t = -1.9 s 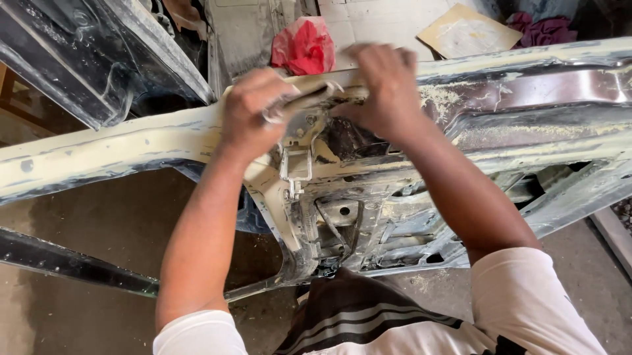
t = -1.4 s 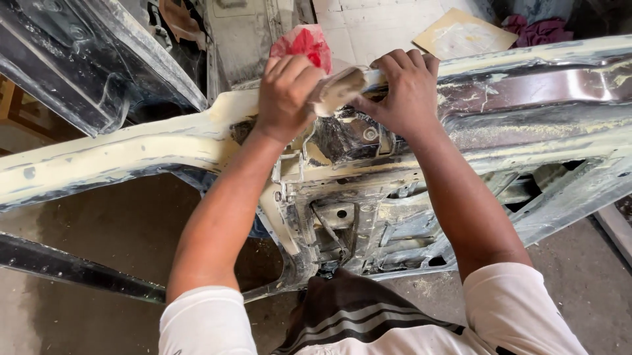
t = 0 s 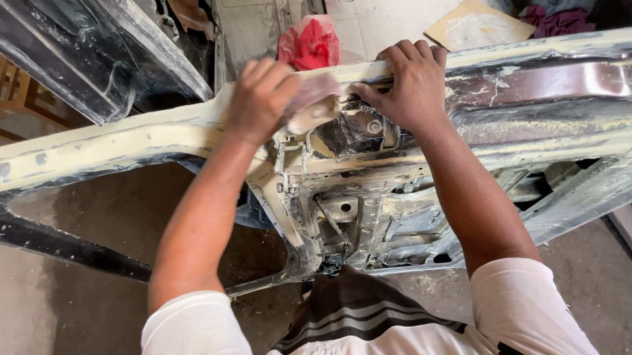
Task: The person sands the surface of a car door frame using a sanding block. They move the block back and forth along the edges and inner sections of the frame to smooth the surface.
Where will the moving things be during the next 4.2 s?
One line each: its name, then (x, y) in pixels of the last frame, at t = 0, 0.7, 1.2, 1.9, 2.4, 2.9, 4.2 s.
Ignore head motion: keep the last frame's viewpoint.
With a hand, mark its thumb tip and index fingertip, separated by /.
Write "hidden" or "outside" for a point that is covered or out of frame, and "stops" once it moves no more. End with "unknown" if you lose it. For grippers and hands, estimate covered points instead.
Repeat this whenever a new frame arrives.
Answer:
folded reddish sandpaper: (310, 101) (334, 90) (303, 87) (327, 90) (313, 83) (341, 77) (295, 70)
left hand: (307, 86)/(297, 84) (329, 74)/(316, 71) (314, 79)/(297, 79) (325, 70)/(309, 76) (320, 72)/(304, 74) (333, 66)/(326, 69) (297, 73)/(287, 76)
right hand: (357, 89)/(387, 65) (360, 86)/(386, 65) (352, 93)/(384, 64) (355, 96)/(382, 64) (337, 105)/(374, 66) (335, 108)/(369, 56) (331, 113)/(369, 65)

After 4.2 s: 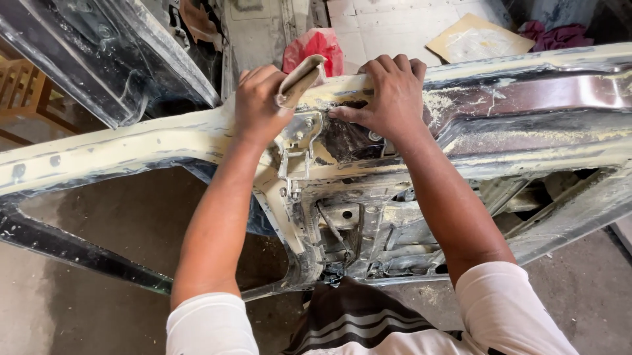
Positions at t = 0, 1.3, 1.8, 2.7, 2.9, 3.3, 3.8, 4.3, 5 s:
folded reddish sandpaper: (298, 82) (344, 86) (335, 90) (323, 94) (353, 92) (358, 86) (337, 88) (317, 91) (321, 89)
left hand: (300, 85)/(291, 88) (333, 74)/(325, 80) (332, 85)/(315, 91) (323, 88)/(307, 94) (345, 75)/(333, 84) (349, 82)/(335, 79) (329, 75)/(328, 80) (316, 86)/(308, 83) (326, 88)/(313, 84)

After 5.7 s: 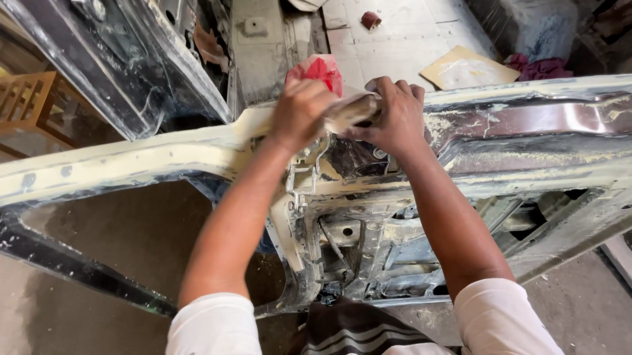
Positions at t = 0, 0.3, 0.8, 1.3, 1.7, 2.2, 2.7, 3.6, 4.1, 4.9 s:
folded reddish sandpaper: (350, 111) (252, 101) (252, 108) (257, 112) (262, 115) (262, 116) (282, 107) (291, 104) (286, 103) (309, 97)
left hand: (343, 101)/(334, 104) (266, 105)/(257, 94) (266, 113)/(258, 107) (271, 110)/(265, 102) (276, 114)/(269, 107) (276, 117)/(271, 108) (296, 111)/(292, 101) (306, 106)/(301, 93) (301, 109)/(297, 97) (310, 100)/(308, 98)
right hand: (343, 140)/(371, 92) (339, 133)/(369, 98) (340, 107)/(361, 87) (254, 177)/(261, 142) (262, 174)/(276, 140) (293, 155)/(311, 114) (290, 162)/(305, 111) (325, 163)/(350, 114) (372, 160)/(390, 113) (327, 126)/(358, 93)

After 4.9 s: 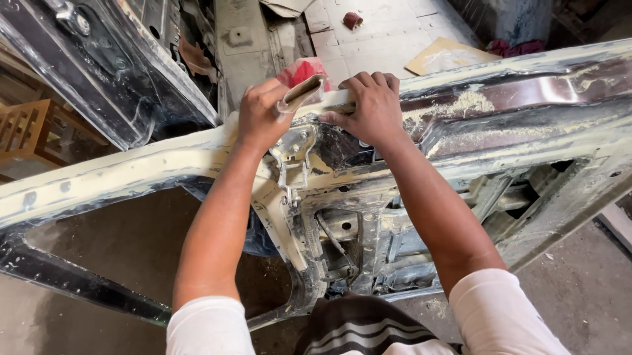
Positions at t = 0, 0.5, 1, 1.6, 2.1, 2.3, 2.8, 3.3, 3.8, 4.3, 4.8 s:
folded reddish sandpaper: (299, 95) (332, 103) (292, 96) (315, 87) (285, 85) (335, 75) (315, 78) (301, 81) (286, 85) (324, 71) (296, 94)
left hand: (301, 97)/(298, 96) (326, 99)/(313, 99) (301, 98)/(295, 101) (308, 97)/(303, 94) (294, 103)/(285, 87) (327, 94)/(315, 73) (316, 97)/(304, 81) (302, 103)/(291, 92) (291, 104)/(277, 93) (324, 94)/(316, 87) (302, 95)/(285, 95)
right hand: (320, 121)/(347, 86) (327, 124)/(347, 91) (319, 123)/(351, 88) (320, 122)/(351, 75) (318, 119)/(350, 71) (322, 120)/(353, 71) (322, 120)/(361, 52) (323, 121)/(365, 48) (322, 121)/(369, 45) (325, 118)/(384, 40) (325, 123)/(350, 71)

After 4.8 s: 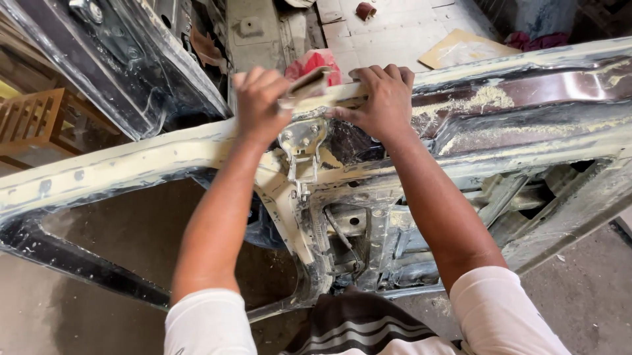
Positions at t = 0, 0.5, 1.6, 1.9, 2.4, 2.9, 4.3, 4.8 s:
folded reddish sandpaper: (303, 89) (340, 92) (341, 92) (349, 88) (322, 89) (329, 90) (331, 101) (312, 105)
left hand: (308, 89)/(292, 90) (325, 87)/(319, 92) (332, 88)/(317, 95) (329, 92)/(323, 92) (314, 89)/(309, 95) (321, 87)/(315, 91) (323, 97)/(309, 101) (318, 96)/(301, 100)
right hand: (332, 118)/(359, 65) (329, 122)/(362, 82) (329, 125)/(361, 80) (330, 122)/(362, 64) (329, 122)/(365, 58) (329, 122)/(364, 59) (340, 115)/(370, 50) (331, 122)/(369, 51)

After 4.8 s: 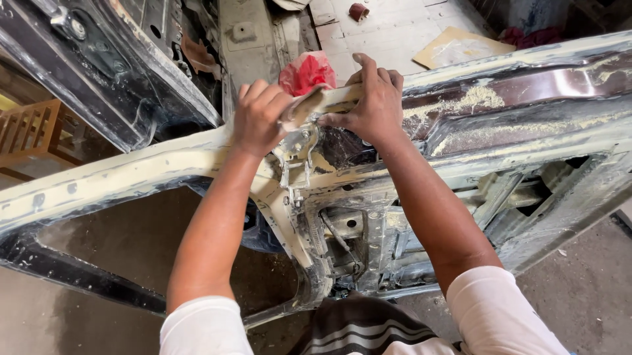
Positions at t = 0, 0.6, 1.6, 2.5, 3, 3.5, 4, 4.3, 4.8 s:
folded reddish sandpaper: (303, 108) (341, 98) (315, 106) (349, 97) (329, 101) (304, 101) (329, 99) (305, 104) (318, 104)
left hand: (309, 100)/(293, 103) (320, 93)/(317, 95) (319, 97)/(307, 99) (334, 90)/(324, 95) (314, 93)/(306, 99) (312, 99)/(296, 104) (324, 98)/(309, 101) (308, 98)/(299, 102) (313, 97)/(304, 101)

